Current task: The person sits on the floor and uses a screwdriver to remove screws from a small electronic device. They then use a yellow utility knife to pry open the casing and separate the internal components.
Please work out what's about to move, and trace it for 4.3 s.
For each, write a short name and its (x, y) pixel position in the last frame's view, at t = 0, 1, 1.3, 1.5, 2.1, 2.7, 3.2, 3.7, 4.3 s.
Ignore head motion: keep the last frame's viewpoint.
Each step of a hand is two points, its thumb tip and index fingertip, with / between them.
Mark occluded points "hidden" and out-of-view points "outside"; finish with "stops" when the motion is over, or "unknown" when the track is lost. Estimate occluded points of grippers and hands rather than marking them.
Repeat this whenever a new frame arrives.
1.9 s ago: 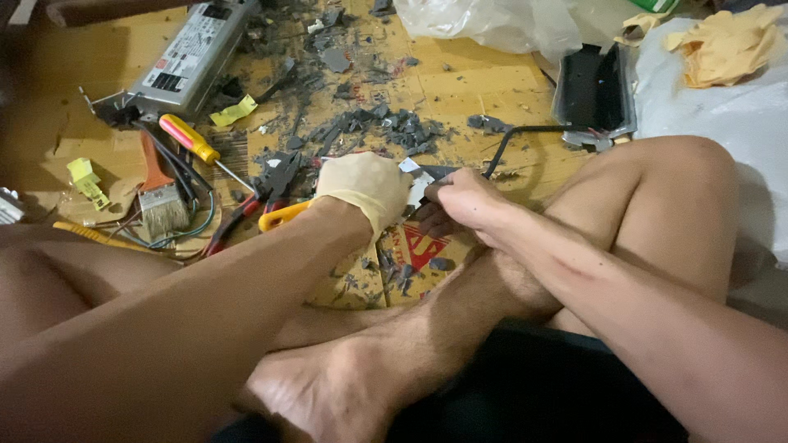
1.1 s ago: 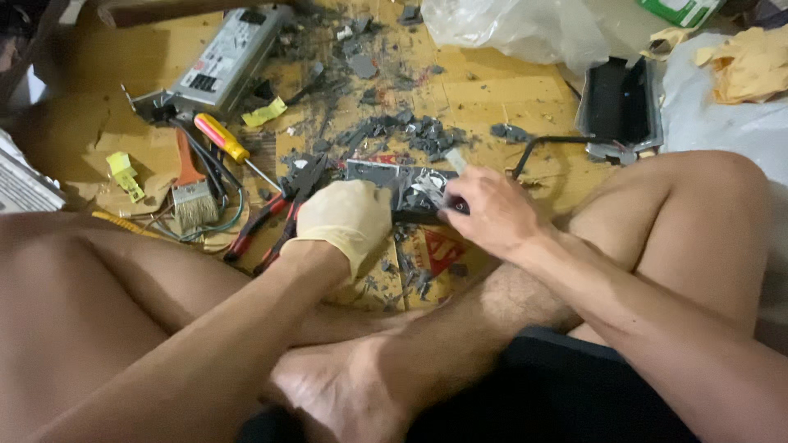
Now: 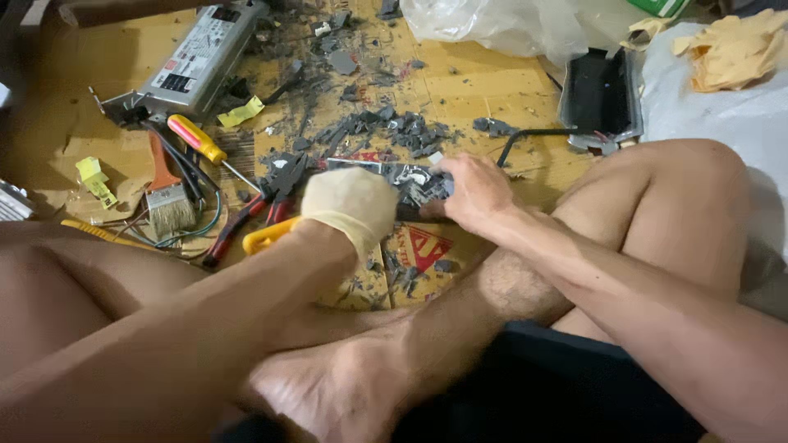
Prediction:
yellow utility knife: (276, 233) (288, 232) (278, 225) (284, 230) (294, 217) (280, 229) (266, 210) (322, 303) hidden
left hand: (382, 201)/(373, 214) (394, 205)/(387, 211) (389, 191)/(377, 197) (390, 193)/(382, 205) (394, 184)/(383, 196) (380, 194)/(375, 208) (360, 162)/(356, 176) (391, 173)/(394, 194) (400, 183)/(391, 172)
right hand: (420, 213)/(434, 175) (435, 200)/(435, 175) (429, 209)/(438, 175) (425, 212)/(436, 174) (434, 206)/(443, 175) (431, 209)/(441, 176) (415, 208)/(431, 178) (410, 204)/(435, 176) (420, 210)/(436, 172)

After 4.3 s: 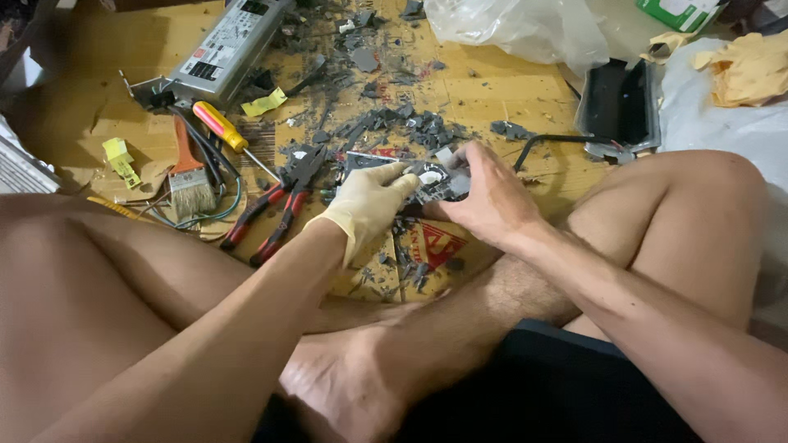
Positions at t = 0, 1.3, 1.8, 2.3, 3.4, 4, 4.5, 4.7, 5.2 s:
yellow utility knife: hidden (325, 269) (313, 265) (323, 268) (339, 271) (334, 261) (335, 281) hidden hidden
left hand: (416, 177)/(407, 166) (417, 170)/(402, 163) (399, 165)/(398, 160) (402, 164)/(406, 157) (417, 178)/(420, 170) (397, 167)/(406, 170) (422, 176)/(402, 162) stops
right hand: (435, 204)/(453, 168) (423, 203)/(460, 158) (420, 202)/(458, 157) (427, 202)/(459, 157) (433, 199)/(462, 152) (441, 173)/(442, 183) (425, 170)/(433, 180) (443, 167)/(439, 178) (425, 174)/(426, 186)

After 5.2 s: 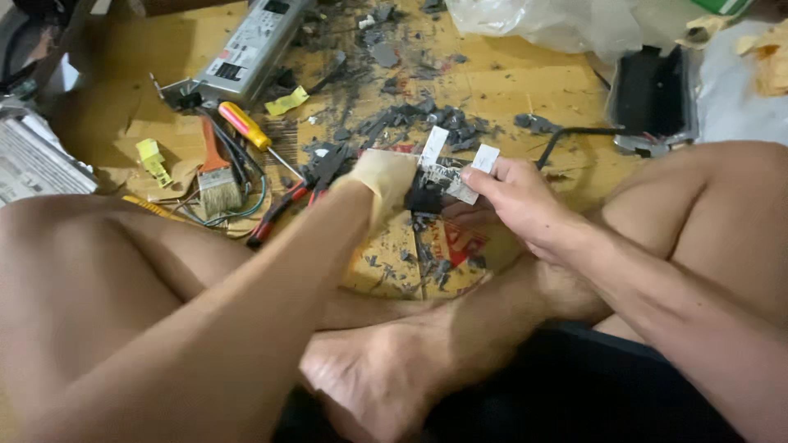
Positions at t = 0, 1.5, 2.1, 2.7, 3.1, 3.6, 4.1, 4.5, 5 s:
yellow utility knife: hidden (361, 307) (336, 257) (309, 205) (322, 192) (323, 184) (322, 198) (324, 196) (333, 185)
silvery H-shaped sheet piece: (454, 169) (452, 180) (456, 175) (449, 175) (455, 174) (458, 172) (458, 172) (460, 173) (471, 177)
dark potted electronic module: (426, 193) (426, 193) (426, 193) (426, 193) (426, 193) (426, 193) (426, 193) (426, 193) (471, 201)
left hand: (441, 173)/(428, 170) (422, 204)/(410, 215) (406, 198)/(416, 199) (427, 177)/(407, 185) (438, 190)/(429, 197) (431, 171)/(426, 190) (437, 184)/(428, 197) (444, 184)/(434, 201) (440, 176)/(432, 191)
right hand: (451, 176)/(451, 188) (436, 176)/(444, 162) (483, 190)/(459, 170) (474, 193)/(456, 164) (465, 196)/(456, 164) (465, 193)/(459, 164) (466, 186)/(455, 162) (470, 187)/(455, 161) (473, 195)/(478, 157)

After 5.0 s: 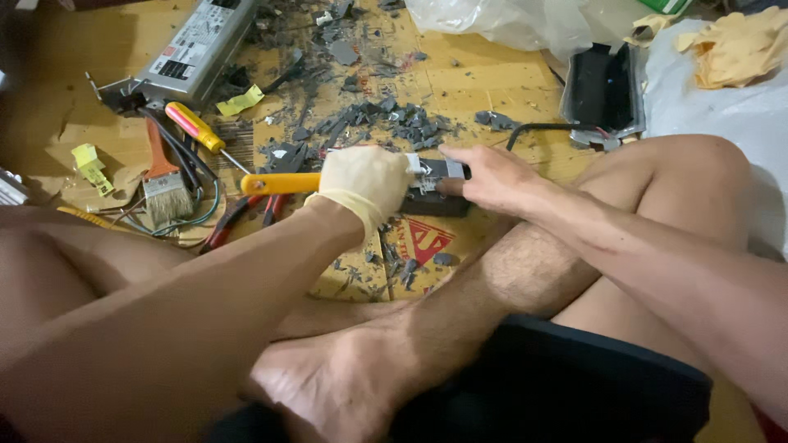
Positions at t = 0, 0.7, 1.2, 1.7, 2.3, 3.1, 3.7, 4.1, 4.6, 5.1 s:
yellow utility knife: (289, 183) (292, 178) (292, 191) (309, 208) (297, 194) (307, 202) (305, 211) (288, 174) (299, 198) (315, 204)
dark potted electronic module: (416, 196) (419, 196) (415, 187) (430, 189) (418, 186) (430, 177) (430, 175) (416, 184) (423, 182) (437, 181)
left hand: (401, 171)/(394, 187) (406, 177)/(399, 188) (391, 162)/(390, 179) (404, 176)/(404, 194) (396, 161)/(394, 176) (405, 172)/(402, 185) (408, 185)/(403, 200) (394, 161)/(388, 174) (398, 177)/(394, 191) (414, 184)/(411, 192)
right hand: (433, 189)/(438, 150) (430, 182)/(440, 147) (474, 195)/(449, 158) (444, 223)/(448, 181) (447, 200)/(448, 178) (458, 187)/(450, 173) (468, 181)/(454, 170) (464, 181)/(454, 192) (455, 175)/(453, 186) (454, 161)/(455, 179)

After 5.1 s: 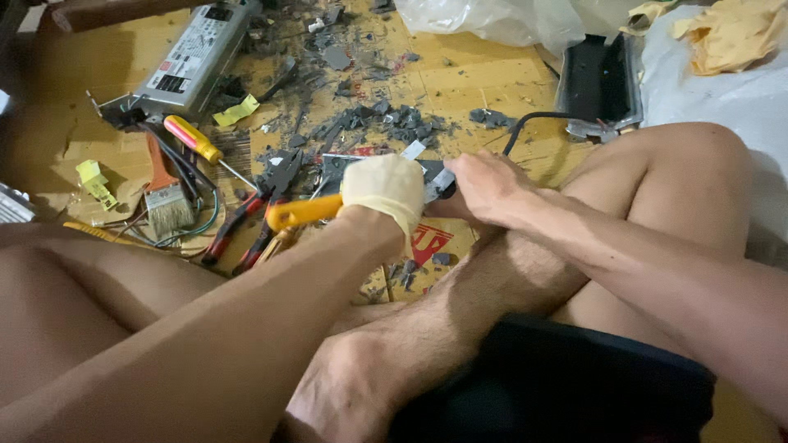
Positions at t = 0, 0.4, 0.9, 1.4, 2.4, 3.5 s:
yellow utility knife: (311, 210) (316, 212) (310, 219) (319, 217) (304, 208) (270, 181)
silvery H-shaped sheet piece: (431, 171) (432, 170) (429, 171) (433, 170) (429, 170) (412, 169)
dark potted electronic module: (426, 183) (340, 170) (333, 172) (341, 174) (419, 176) (394, 195)
left hand: (408, 187)/(406, 194) (413, 187)/(407, 194) (401, 178)/(399, 189) (414, 183)/(413, 193) (401, 179)/(398, 192) (384, 159)/(373, 168)
right hand: (446, 162)/(450, 180) (456, 156)/(457, 188) (451, 162)/(450, 191) (457, 168)/(449, 192) (452, 183)/(444, 172) (446, 179)/(435, 178)

